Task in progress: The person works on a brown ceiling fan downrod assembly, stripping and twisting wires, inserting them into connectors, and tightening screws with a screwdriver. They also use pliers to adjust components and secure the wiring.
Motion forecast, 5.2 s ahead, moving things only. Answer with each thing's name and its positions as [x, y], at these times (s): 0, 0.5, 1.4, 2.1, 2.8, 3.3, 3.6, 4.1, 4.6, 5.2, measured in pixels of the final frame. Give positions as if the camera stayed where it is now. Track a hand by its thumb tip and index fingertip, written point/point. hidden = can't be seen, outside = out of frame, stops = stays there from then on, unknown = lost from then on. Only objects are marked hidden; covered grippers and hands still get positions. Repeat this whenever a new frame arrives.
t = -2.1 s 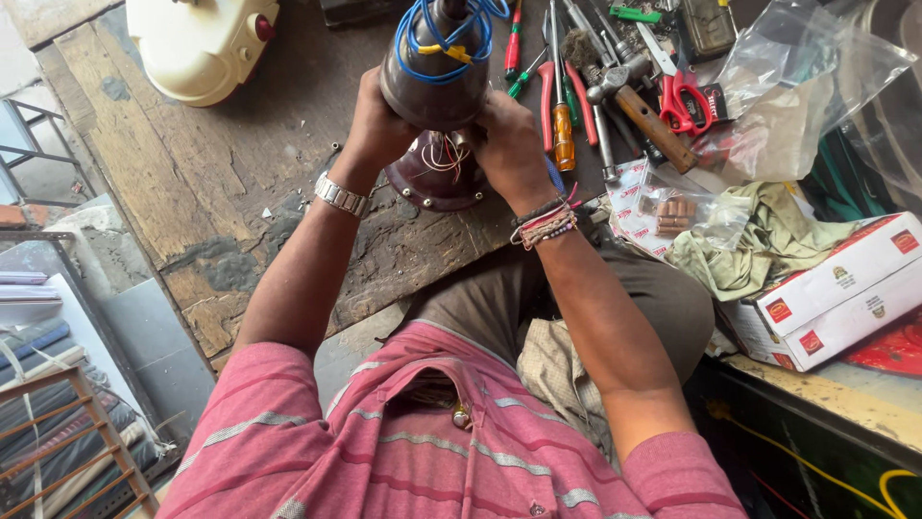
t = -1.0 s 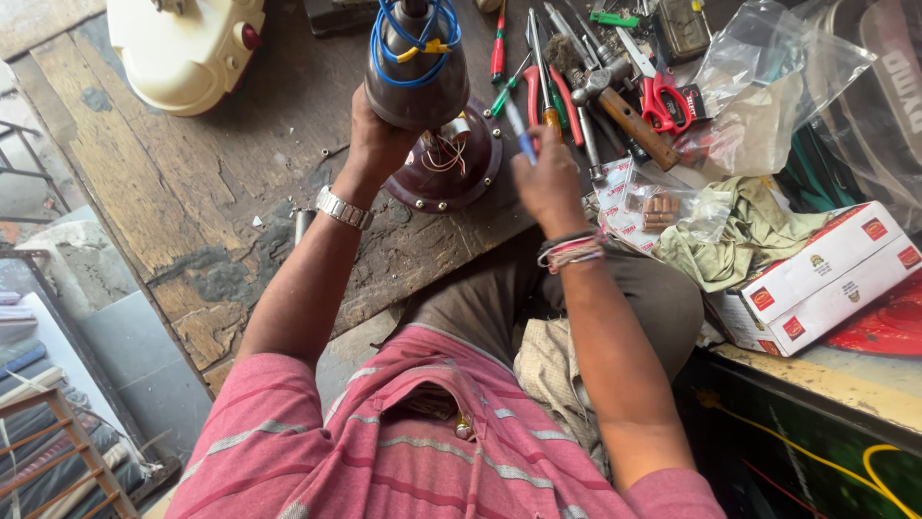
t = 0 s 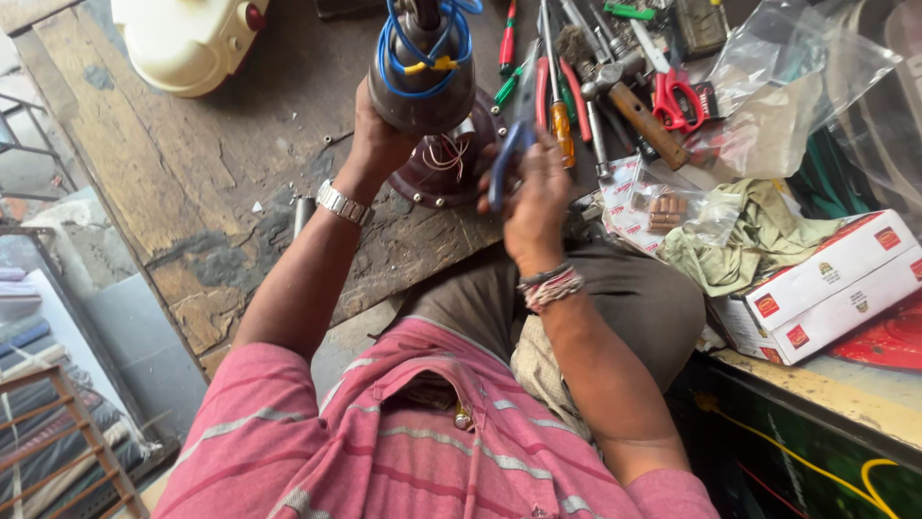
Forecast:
brown ceiling fan motor and downrod assembly: [429, 110] [433, 115] [429, 115] [434, 107] [452, 112] [426, 98] [423, 90] [449, 91] [464, 97] [426, 58]
blue-handled needle-nose pliers: [513, 144] [493, 150] [472, 171] [552, 141] [557, 145] [530, 157] [523, 148] [561, 169] stops
small metal cotter pin: [339, 137] [339, 137] [339, 137] [339, 137] [339, 137] [339, 137] hidden hidden hidden [487, 186]
left hand: [443, 114]/[417, 70] [449, 116]/[440, 72] [446, 112]/[430, 56] [452, 106]/[441, 63] [484, 109]/[489, 60] [452, 79]/[441, 67] [452, 80]/[462, 56] [476, 86]/[483, 54] [510, 91]/[509, 44] [458, 18]/outside
right hand: [511, 155]/[499, 132] [512, 163]/[501, 161] [505, 160]/[480, 158] [560, 138]/[552, 128] [558, 164]/[567, 156] [527, 179]/[546, 157] [519, 187]/[535, 147] [363, 200]/[351, 185] [413, 237]/[418, 236] [476, 183]/[473, 179]

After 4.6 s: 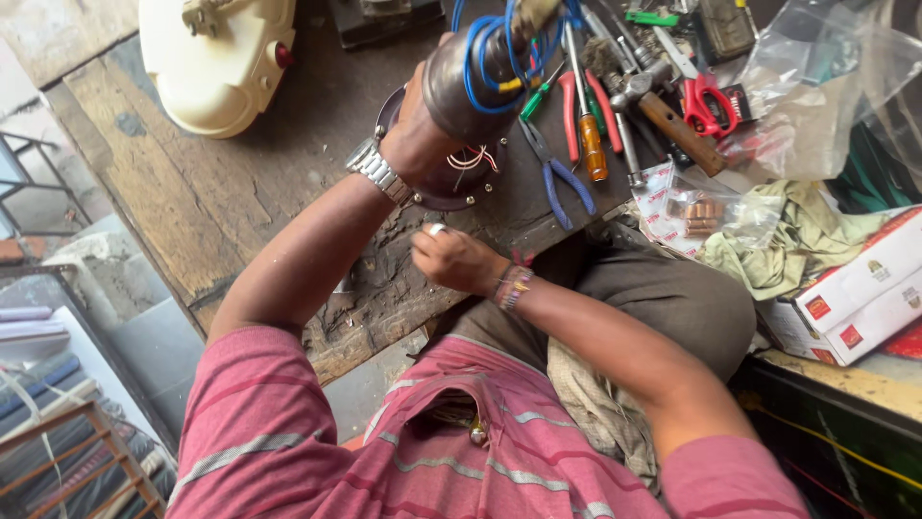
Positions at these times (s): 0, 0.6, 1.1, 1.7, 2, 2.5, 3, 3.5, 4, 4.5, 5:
brown ceiling fan motor and downrod assembly: [464, 115] [426, 81] [434, 74] [444, 91] [448, 94] [452, 104] [451, 107] stops
small metal cotter pin: hidden [488, 200] [498, 167] [512, 119] [492, 102] hidden hidden hidden hidden hidden hidden
left hand: [509, 105]/[503, 60] [454, 39]/[438, 16] [463, 59]/[454, 22] [470, 91]/[455, 70] [474, 97]/[457, 74] [476, 110]/[455, 88] [470, 115]/[458, 97] [465, 111]/[456, 94] [465, 111]/[457, 89] [470, 112]/[457, 81] [470, 114]/[460, 81]
right hand: [426, 255]/[430, 254] [484, 197]/[480, 193] [507, 158]/[501, 148] [512, 126]/[512, 113] [498, 114]/[491, 100] [484, 115]/[487, 108] [474, 118]/[478, 109] [464, 133]/[480, 109] [485, 135]/[494, 99] [505, 136]/[496, 103] [501, 133]/[494, 100]

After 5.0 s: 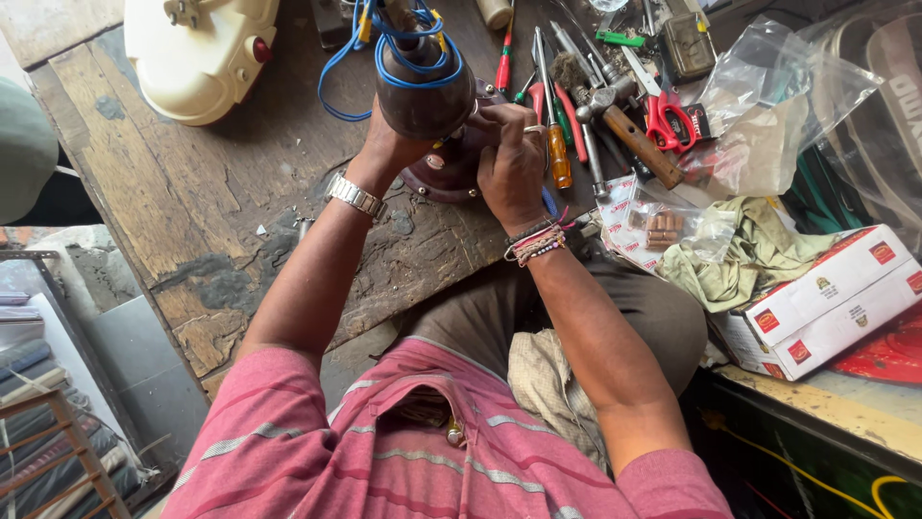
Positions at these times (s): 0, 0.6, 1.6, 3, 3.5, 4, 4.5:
red-handled combination pliers: [549, 95] [549, 95] [550, 101] [609, 95] [527, 167] [506, 160] [510, 162]
right hand: [487, 141]/[481, 108] [485, 147]/[480, 120] [539, 145]/[543, 137] [606, 163]/[604, 117] [559, 215]/[544, 169] [529, 197]/[518, 160] [532, 207]/[522, 168]

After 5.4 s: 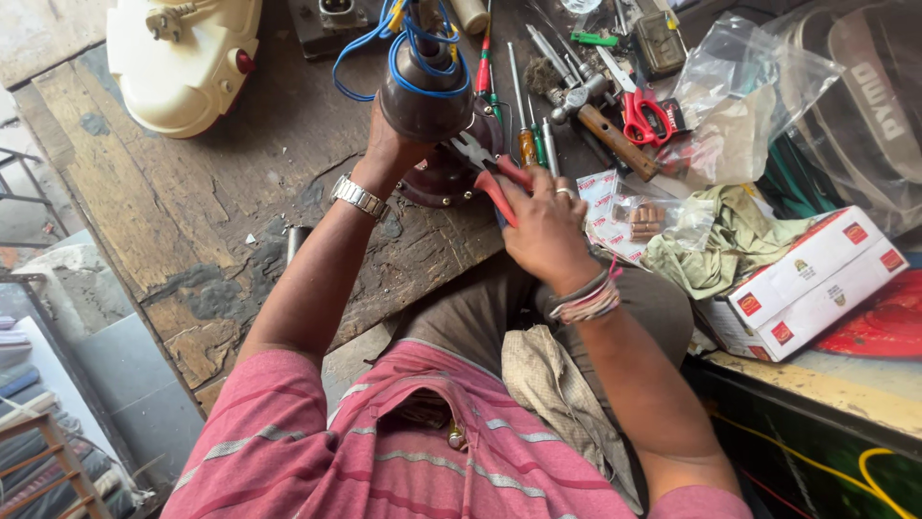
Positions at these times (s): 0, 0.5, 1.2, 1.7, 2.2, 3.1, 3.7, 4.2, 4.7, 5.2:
right hand: [515, 223]/[498, 174] [509, 225]/[492, 177] [514, 223]/[491, 175] [515, 214]/[494, 171] [518, 201]/[502, 162] [507, 221]/[487, 174] [515, 214]/[494, 173] [512, 191]/[503, 158] [518, 203]/[502, 164] [513, 219]/[493, 169]

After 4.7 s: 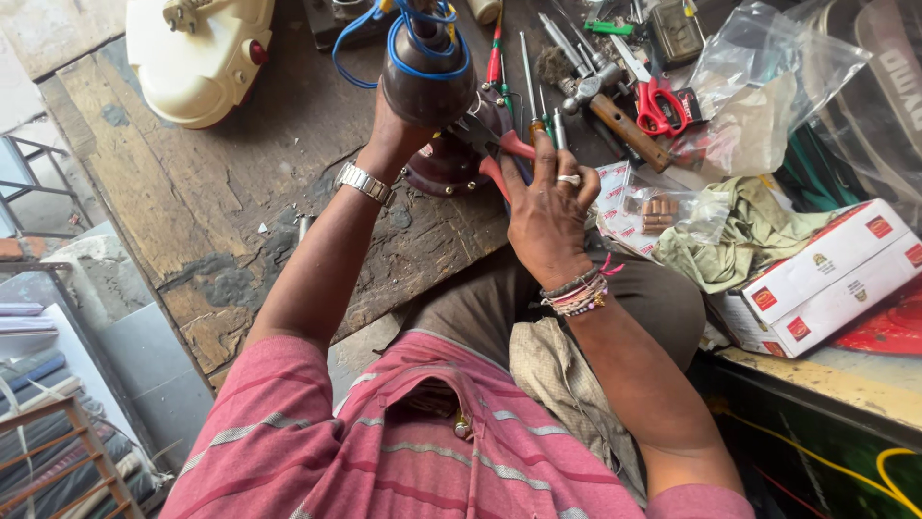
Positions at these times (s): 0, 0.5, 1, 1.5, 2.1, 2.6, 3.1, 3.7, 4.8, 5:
brown ceiling fan motor and downrod assembly: [436, 104] [435, 101] [432, 105] [430, 103] [430, 103] [430, 103] [420, 100] [409, 102] [417, 127] [423, 130]
red-handled combination pliers: [498, 151] [493, 159] [493, 151] [493, 157] [499, 155] [495, 148] [494, 138] [487, 137] [566, 156] [566, 148]
left hand: [454, 102]/[445, 81] [452, 98]/[442, 76] [453, 98]/[442, 75] [450, 103]/[437, 77] [452, 104]/[443, 80] [455, 101]/[445, 67] [449, 98]/[440, 67] [434, 99]/[415, 77] [438, 130]/[423, 91] [447, 132]/[432, 97]
right hand: [522, 195]/[505, 155] [518, 212]/[497, 161] [519, 183]/[506, 153] [520, 202]/[499, 159] [520, 203]/[504, 160] [511, 177]/[503, 153] [516, 173]/[498, 144] [513, 165]/[498, 144] [571, 194]/[575, 163] [563, 193]/[575, 159]

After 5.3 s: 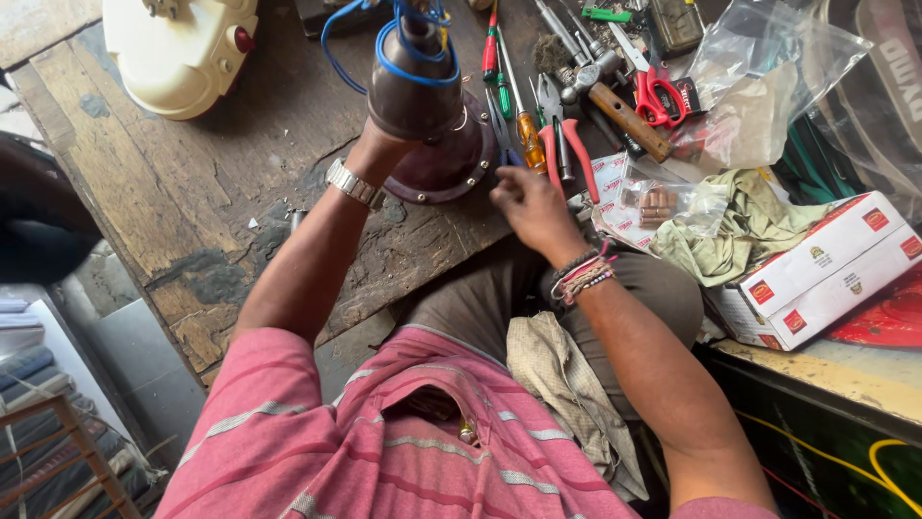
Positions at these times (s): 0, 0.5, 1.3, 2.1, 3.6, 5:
brown ceiling fan motor and downrod assembly: [424, 112] [440, 107] [480, 113] [439, 87] [440, 105] [437, 82]
left hand: [450, 109]/[443, 74] outside/[377, 27] outside/[460, 19] outside/[458, 14] [458, 101]/[448, 66] [371, 93]/[342, 37]
right hand: [494, 194]/[502, 169] [555, 161]/[498, 123] [486, 215]/[451, 213] [439, 271]/[439, 247] [513, 158]/[521, 151] [502, 98]/[497, 56]

